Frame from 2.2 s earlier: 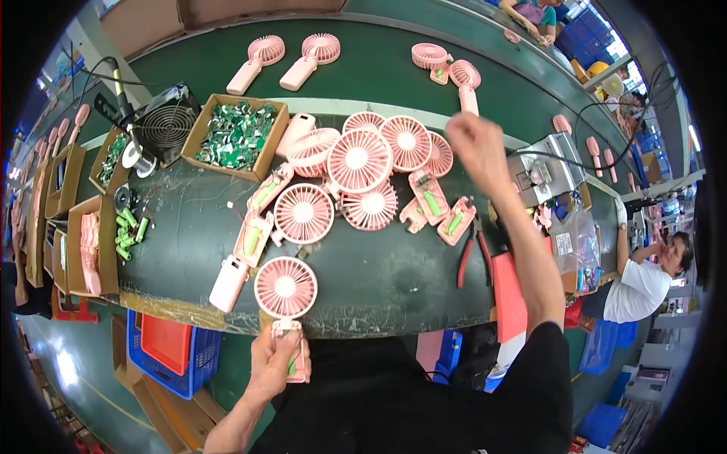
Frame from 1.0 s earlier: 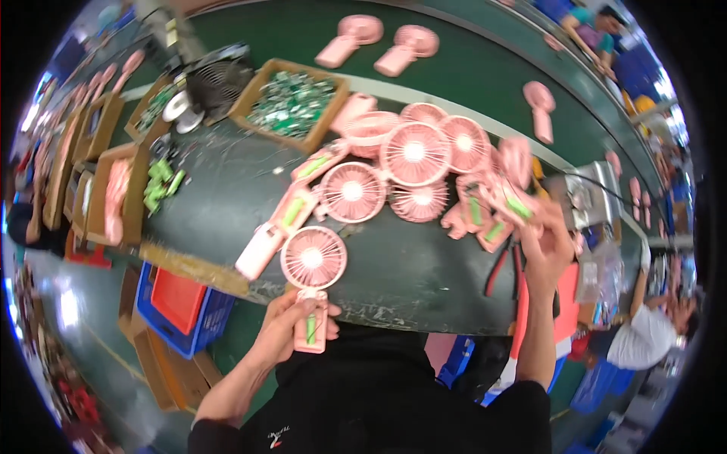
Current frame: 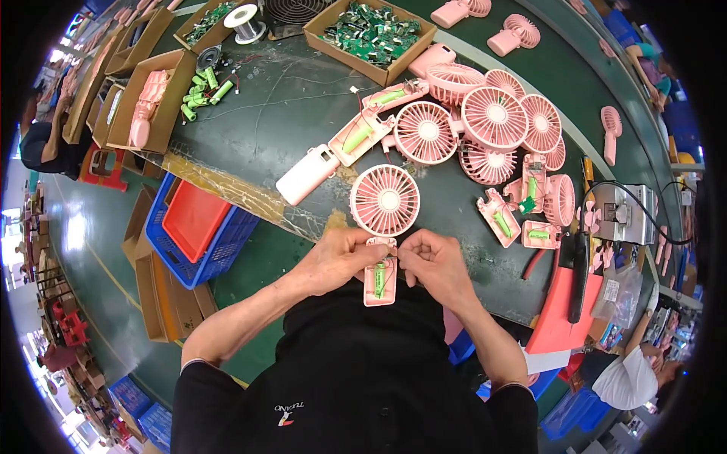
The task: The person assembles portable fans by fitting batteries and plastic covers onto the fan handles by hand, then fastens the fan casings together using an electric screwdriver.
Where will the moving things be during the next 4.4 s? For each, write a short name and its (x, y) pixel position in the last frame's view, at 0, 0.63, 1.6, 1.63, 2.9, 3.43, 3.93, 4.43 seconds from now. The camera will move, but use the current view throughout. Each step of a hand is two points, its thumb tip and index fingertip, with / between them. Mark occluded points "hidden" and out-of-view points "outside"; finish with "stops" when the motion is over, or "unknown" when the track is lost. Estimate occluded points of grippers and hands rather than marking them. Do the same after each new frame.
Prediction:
pink handheld fan with green battery: (383, 226) (383, 230) (368, 230) (366, 228) (365, 286) (265, 220) (316, 201) (325, 202)
pink plastic handle cover: (307, 175) (307, 175) (307, 175) (307, 175) (307, 175) (303, 179) (410, 209) (432, 226)
left hand: (385, 247)/(389, 253) (387, 255)/(393, 251) (379, 254)/(387, 248) (379, 254)/(387, 247) (346, 274)/(340, 246) (274, 237)/(293, 226) (323, 217)/(340, 218) (336, 217)/(350, 221)
right hand: (399, 253)/(402, 257) (397, 255)/(401, 257) (399, 254)/(400, 253) (399, 253)/(400, 252) (371, 263)/(356, 251) (324, 186)/(295, 164) (413, 218)/(430, 173) (437, 245)/(445, 210)

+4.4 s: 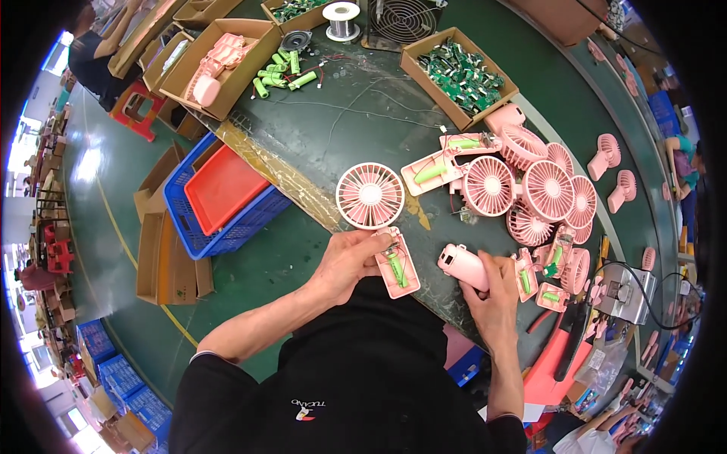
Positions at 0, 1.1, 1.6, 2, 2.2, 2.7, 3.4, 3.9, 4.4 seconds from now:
pink handheld fan with green battery: (378, 220) (388, 212) (374, 209) (370, 204) (369, 204) (392, 209) (417, 235) (457, 249) (499, 260)
pink plastic handle cover: (467, 268) (410, 252) (393, 241) (387, 236) (386, 237) (412, 255) (422, 279) (450, 295) (482, 295)
left hand: (386, 238)/(396, 244) (382, 213)/(412, 231) (376, 215)/(384, 213) (369, 205)/(377, 205) (372, 209)/(378, 207) (389, 223)/(400, 209) (412, 250)/(415, 239) (450, 270)/(449, 257) (485, 302)/(489, 286)
right hand: (465, 285)/(482, 256) (408, 268)/(430, 250) (391, 264)/(411, 249) (390, 262)/(405, 247) (383, 264)/(406, 248) (421, 288)/(409, 283) (407, 304)/(400, 299) (423, 328)/(416, 306) (449, 316)/(447, 286)

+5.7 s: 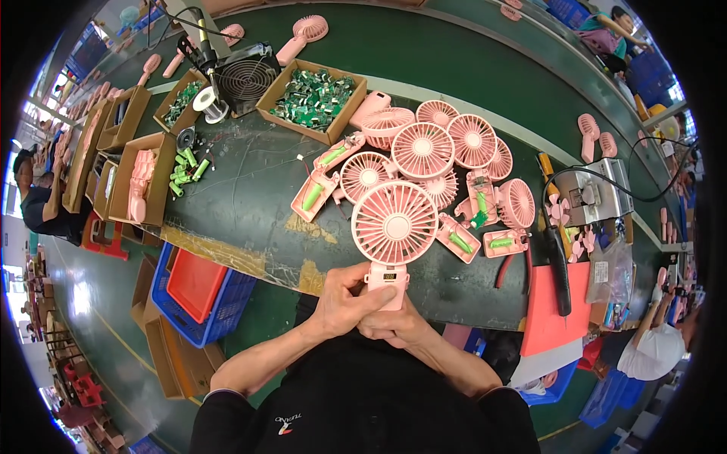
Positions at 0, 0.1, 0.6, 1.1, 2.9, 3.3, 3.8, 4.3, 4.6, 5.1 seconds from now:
pink handheld fan with green battery: (392, 250) (394, 252) (407, 265) (397, 281) (395, 269) (394, 269) (394, 268) (394, 268) (392, 268) (383, 275)
pink plastic handle cover: (387, 288) (386, 290) (383, 299) (365, 291) (362, 271) (362, 272) (360, 270) (296, 247) stops
left hand: (391, 291)/(396, 275) (390, 291)/(395, 276) (390, 292)/(395, 285) (375, 300)/(370, 288) (361, 291)/(359, 261) (361, 290)/(359, 260) (360, 288)/(359, 259) (352, 290)/(347, 249) (361, 289)/(364, 255) (364, 309)/(356, 282)
right hand: (364, 318)/(360, 305) (362, 320)/(356, 303) (352, 334)/(351, 323) (410, 300)/(402, 250) (408, 294)/(397, 245) (407, 294)/(397, 245) (407, 295)/(396, 246) (410, 293)/(398, 244) (410, 291)/(394, 242) (406, 288)/(380, 249)

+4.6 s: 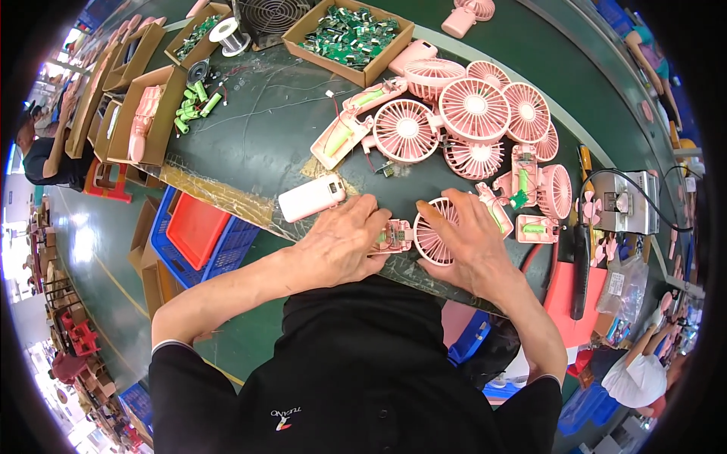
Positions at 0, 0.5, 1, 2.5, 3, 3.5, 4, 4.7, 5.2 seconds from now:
pink handheld fan with green battery: (417, 235) (406, 241) (403, 244) (378, 238) (381, 237) (383, 241) (384, 240) (300, 229) (261, 217)
left hand: (378, 254)/(387, 216) (380, 277)/(373, 244) (381, 272)/(376, 244) (366, 257)/(372, 271) (366, 255)/(371, 273) (367, 258)/(375, 273) (368, 259)/(381, 271) (308, 255)/(320, 253) (266, 228)/(283, 232)
right hand: (431, 263)/(425, 206) (427, 259)/(408, 211) (420, 248)/(409, 223) (380, 270)/(375, 266) (384, 268)/(379, 264) (385, 270)/(380, 265) (387, 265)/(382, 260) (348, 252)/(346, 236) (334, 210)/(310, 186)

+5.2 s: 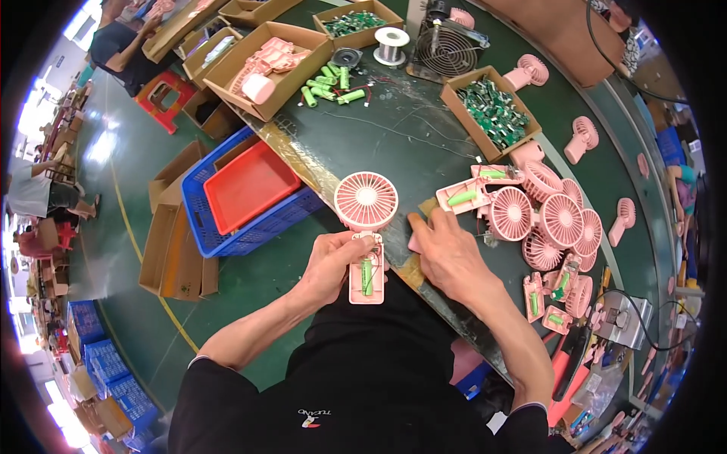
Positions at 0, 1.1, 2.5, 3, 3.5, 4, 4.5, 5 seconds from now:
pink handheld fan with green battery: (367, 226) (420, 225) (416, 220) (402, 209) (477, 253) (555, 278) (579, 295) (585, 292)
pink plastic handle cover: (419, 241) (463, 271) (431, 256) (417, 247) (472, 298) (546, 309) (558, 309) (568, 309)
black electric screwdriver: (571, 363) (571, 363) (571, 363) (571, 363) (571, 363) (571, 363) (573, 351) (652, 348)
left hand: (370, 238)/(379, 248) (429, 239)/(437, 247) (421, 230)/(429, 235) (407, 223)/(415, 220) (481, 279)/(482, 265) (552, 332)/(559, 304) (559, 326)/(559, 315) (570, 324)/(570, 311)
right hand: (427, 249)/(418, 220) (454, 291)/(462, 276) (430, 273)/(451, 262) (409, 280)/(434, 255) (453, 328)/(448, 322) (518, 323)/(550, 313) (563, 362)/(586, 351) (666, 365)/(674, 333)

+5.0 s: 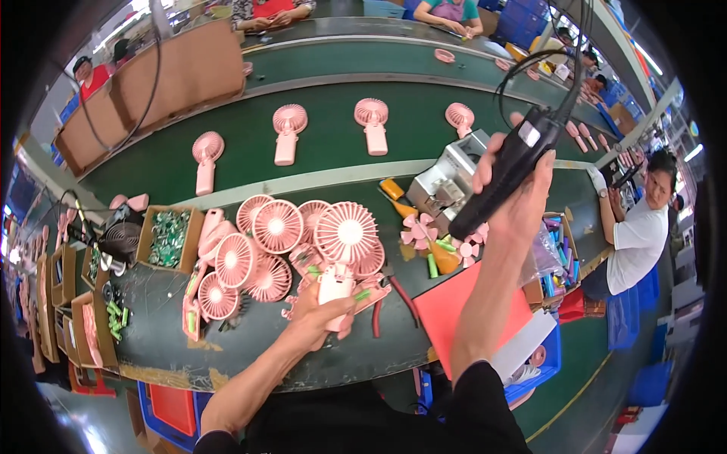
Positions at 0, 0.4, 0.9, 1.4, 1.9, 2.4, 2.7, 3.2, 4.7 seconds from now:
pink handheld fan with green battery: (342, 258) (378, 194) (388, 201) (390, 204) (392, 205) (400, 202) (398, 209) (391, 211) (375, 197)
pink plastic handle cover: (335, 295) (375, 228) (383, 233) (386, 237) (390, 237) (402, 227) (396, 236) (385, 241) (374, 228)
black electric screwdriver: (504, 173) (504, 164) (484, 162) (475, 177) (466, 172) (461, 184) (452, 195) (458, 175) (479, 171)
left hand: (354, 300)/(351, 285) (393, 240)/(385, 218) (399, 240)/(395, 218) (399, 243)/(397, 222) (401, 244)/(401, 225) (412, 242)/(408, 219) (405, 252)/(401, 233) (399, 255)/(398, 236) (391, 230)/(386, 219)
right hand: (552, 153)/(513, 118) (505, 149)/(510, 126) (497, 141)/(489, 129) (519, 178)/(495, 139) (492, 161)/(479, 138) (492, 158)/(475, 146) (472, 182)/(465, 160) (460, 168)/(459, 146) (513, 153)/(494, 135)

